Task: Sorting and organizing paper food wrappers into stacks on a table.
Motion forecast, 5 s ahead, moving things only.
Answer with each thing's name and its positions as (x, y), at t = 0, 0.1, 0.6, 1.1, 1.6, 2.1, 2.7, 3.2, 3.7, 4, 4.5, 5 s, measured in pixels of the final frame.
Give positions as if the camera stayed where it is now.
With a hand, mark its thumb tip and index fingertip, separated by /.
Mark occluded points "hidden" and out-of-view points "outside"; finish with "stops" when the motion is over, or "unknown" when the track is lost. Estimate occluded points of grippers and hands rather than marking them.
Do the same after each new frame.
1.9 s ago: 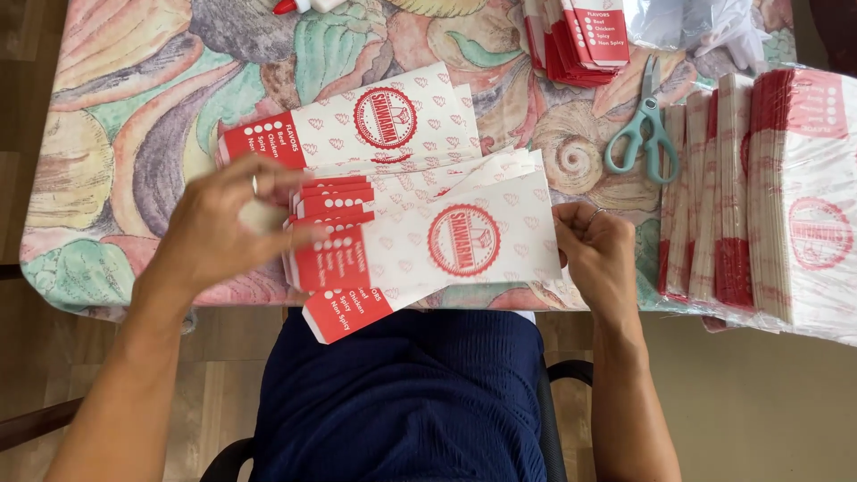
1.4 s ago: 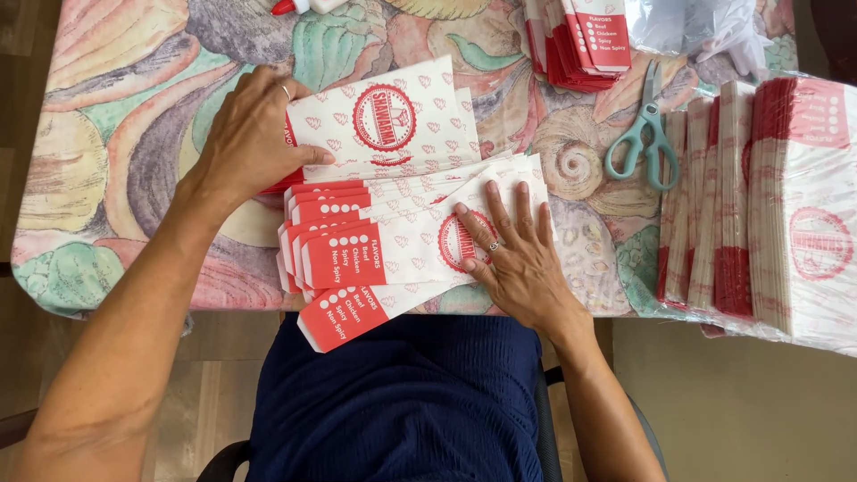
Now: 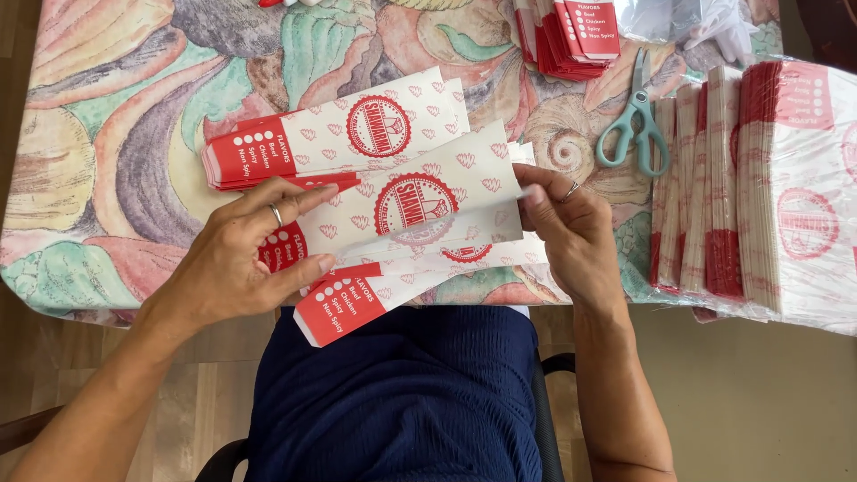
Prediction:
red and white shawarma wrapper: (382, 217) (384, 224) (321, 272) (220, 256) (372, 284) (97, 294) (311, 287) (361, 291) (83, 310) (303, 305) (341, 308) (134, 307)
red and white shawarma wrapper: hidden hidden (448, 231) (433, 259) hidden hidden hidden hidden hidden hidden hidden hidden
red and white shawarma wrapper: hidden hidden hidden hidden hidden (422, 211) (403, 194) (403, 194) hidden hidden hidden hidden
red and white shawarma wrapper: hidden hidden hidden hidden hidden hidden hidden hidden (422, 214) (393, 209) (393, 209) hidden
red and white shawarma wrapper: hidden hidden hidden hidden hidden hidden hidden hidden hidden hidden (448, 258) (422, 218)
left hand: (331, 264)/(330, 183) (330, 265)/(334, 194) (281, 332)/(274, 240) (147, 368)/(129, 271) (319, 348)/(310, 254) (98, 407)/(72, 307) (243, 368)/(228, 273) (309, 355)/(300, 264) (51, 415)/(51, 403) (240, 388)/(220, 300) (293, 366)/(279, 283) (96, 420)/(105, 324)
right hand: (530, 191)/(510, 172) (506, 207)/(509, 182) (531, 209)/(529, 193) (560, 188)/(558, 175) (508, 231)/(504, 259) (540, 211)/(533, 202) (466, 230)/(457, 205) (505, 237)/(538, 277) (541, 195)/(536, 193) (499, 230)/(494, 214) (507, 243)/(512, 253) (564, 170)/(548, 170)

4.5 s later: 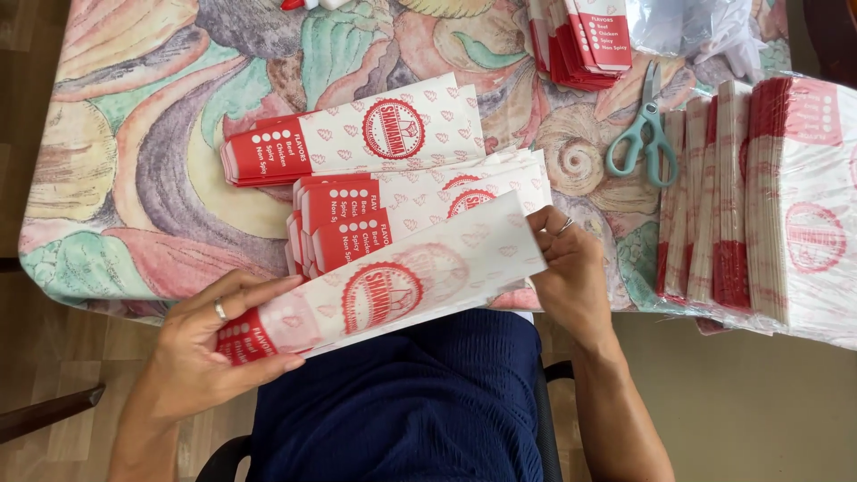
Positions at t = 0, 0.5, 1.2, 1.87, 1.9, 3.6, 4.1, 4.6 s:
red and white shawarma wrapper: (351, 305) (145, 298) (429, 248) (429, 248) (429, 248) hidden hidden hidden
red and white shawarma wrapper: (455, 261) (431, 221) hidden hidden hidden hidden hidden hidden
red and white shawarma wrapper: (351, 137) (351, 137) (350, 135) (426, 197) (426, 198) (386, 268) (249, 240) (97, 209)
red and white shawarma wrapper: hidden hidden hidden hidden hidden hidden (391, 218) (427, 217)
left hand: (300, 362)/(290, 279) (102, 410)/(113, 315) (335, 152)/(314, 110) (385, 235)/(372, 154) (388, 258)/(373, 154) (330, 322)/(323, 238) unknown
right hand: (515, 248)/(520, 258) (573, 177)/(557, 177) (499, 238)/(510, 189) (523, 191)/(534, 181) (523, 192)/(535, 179) (537, 229)/(525, 224) (537, 200)/(538, 197) (579, 203)/(587, 199)

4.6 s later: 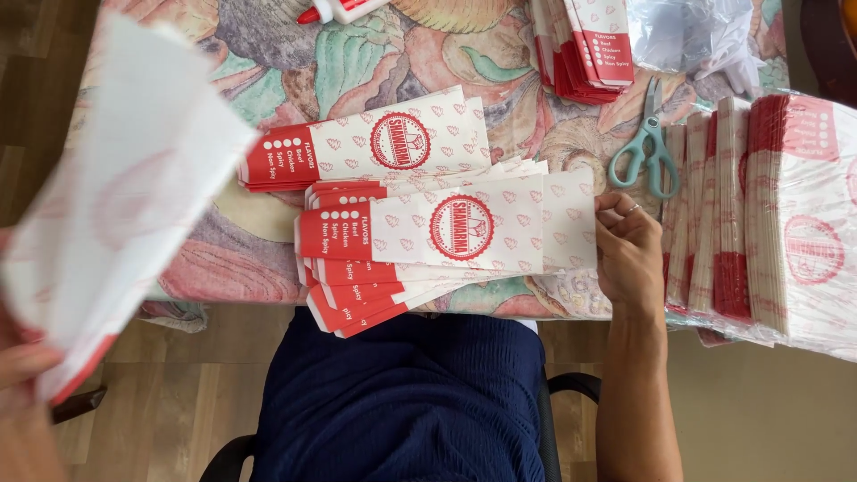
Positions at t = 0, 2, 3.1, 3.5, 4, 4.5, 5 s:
red and white shawarma wrapper: (120, 214) (289, 277) (220, 227) (447, 231) (446, 239) stops
left hand: (82, 346)/(47, 226) (189, 386)/(182, 271) (112, 345)/(116, 236) (412, 273)/(425, 201) (354, 194)/(323, 129) (348, 197)/(325, 134) (341, 159)/(324, 132)
right hand: (584, 216)/(592, 213) (560, 215)/(556, 207) (571, 206)/(565, 213) (629, 210)/(618, 203) (480, 264)/(469, 219) (480, 279)/(474, 223) (489, 285)/(480, 227)

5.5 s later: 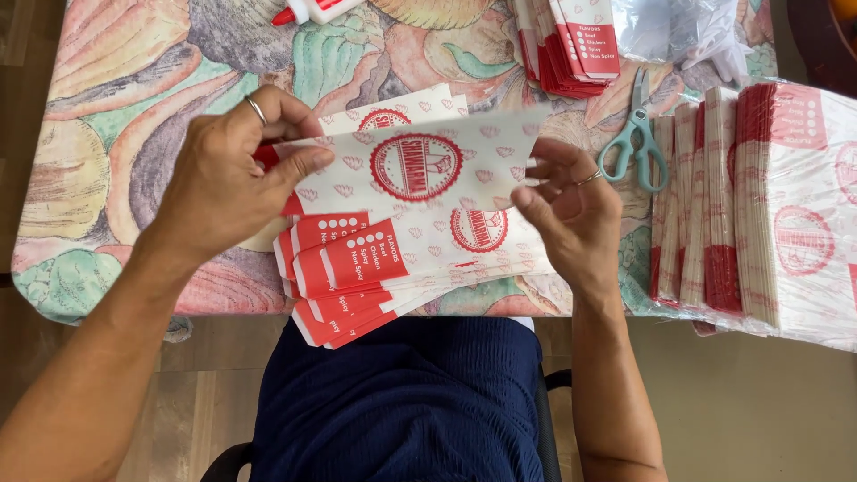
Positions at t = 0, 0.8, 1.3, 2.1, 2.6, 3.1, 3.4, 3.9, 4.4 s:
red and white shawarma wrapper: (382, 171) (385, 234) (376, 267) (197, 300) (403, 236) hidden hidden hidden hidden
red and white shawarma wrapper: hidden hidden hidden (459, 204) (593, 199) (405, 253) (388, 260) (172, 276) (395, 234)
red and white shawarma wrapper: hidden hidden hidden hidden hidden hidden hidden (448, 195) (560, 172)
left hand: (331, 162)/(312, 140) (340, 275)/(348, 201) (338, 316)/(335, 231) (142, 383)/(126, 287) (391, 285)/(374, 208) (390, 310)/(381, 202) (361, 315)/(354, 220) (123, 354)/(97, 259) (397, 283)/(381, 195)
right hand: (517, 194)/(538, 143) (529, 208)/(516, 197) (491, 237)/(502, 212) (595, 205)/(600, 192) (704, 276)/(731, 264) (557, 232)/(567, 235) (541, 222)/(549, 230) (576, 204)/(581, 194) (669, 241)/(691, 226)

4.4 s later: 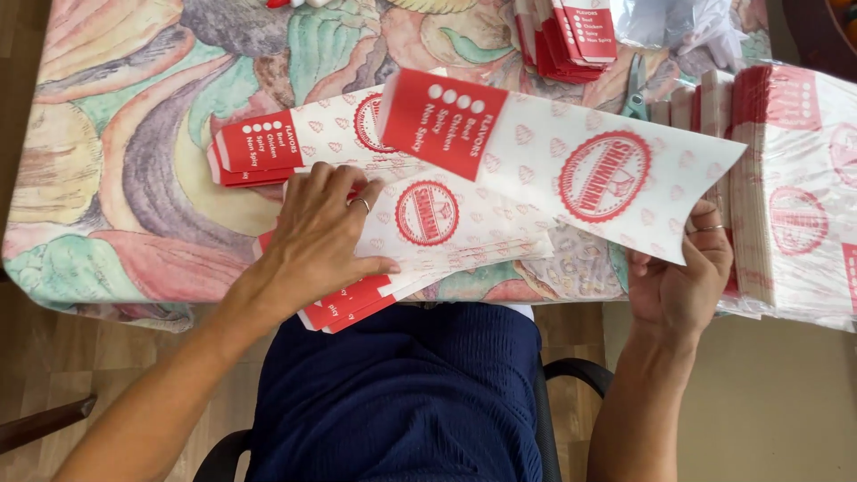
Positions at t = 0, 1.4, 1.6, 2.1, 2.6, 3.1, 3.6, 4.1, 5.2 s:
red and white shawarma wrapper: (391, 224) (411, 243) hidden hidden hidden hidden hidden hidden hidden
red and white shawarma wrapper: (556, 161) (92, 198) (329, 211) (433, 214) (430, 237) (430, 237) hidden hidden hidden
red and white shawarma wrapper: hidden (411, 194) (488, 195) (488, 195) hidden hidden hidden hidden hidden
red and white shawarma wrapper: (337, 133) (337, 133) (337, 133) (337, 133) (340, 132) (402, 154) (403, 204) (400, 218) (376, 238)
left hand: (394, 272)/(377, 184) (112, 299)/(94, 284) (233, 281)/(201, 265) (334, 150)/(321, 122) (325, 133)/(304, 98) (358, 136)/(349, 106) (369, 290)/(379, 164) (366, 277)/(377, 181) (351, 294)/(357, 193)
right hand: (664, 227)/(686, 212) (544, 204)/(533, 210) (561, 193)/(548, 185) (563, 210)/(582, 156) (404, 259)/(394, 195) (508, 149)/(522, 165) (508, 191)/(515, 180) (507, 200)/(515, 188) (504, 224)/(502, 204)

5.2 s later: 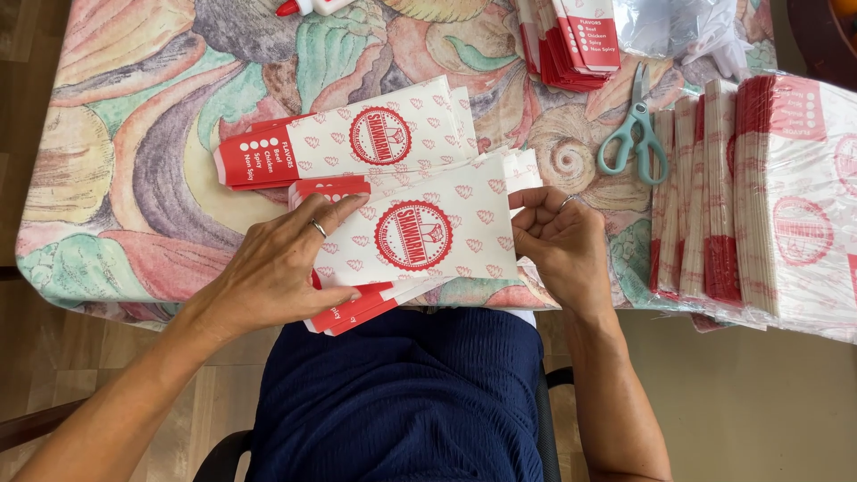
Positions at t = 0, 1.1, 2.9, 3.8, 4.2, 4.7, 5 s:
red and white shawarma wrapper: (382, 241) (275, 297) (106, 258) (438, 228) (438, 228) hidden hidden
red and white shawarma wrapper: (337, 142) (337, 142) (337, 142) (342, 141) (343, 127) (412, 204) (407, 215)
left hand: (355, 295)/(363, 195) (233, 353)/(238, 264) (84, 389)/(67, 331) (337, 173)/(318, 99) (321, 110)/(314, 104) (387, 263)/(390, 160) (380, 285)/(383, 169)
right hand: (509, 229)/(507, 209) (522, 211)/(519, 197) (547, 198)/(539, 197) (534, 216)/(540, 175) (457, 268)/(448, 202) (521, 193)/(526, 191) (521, 201)/(525, 200)

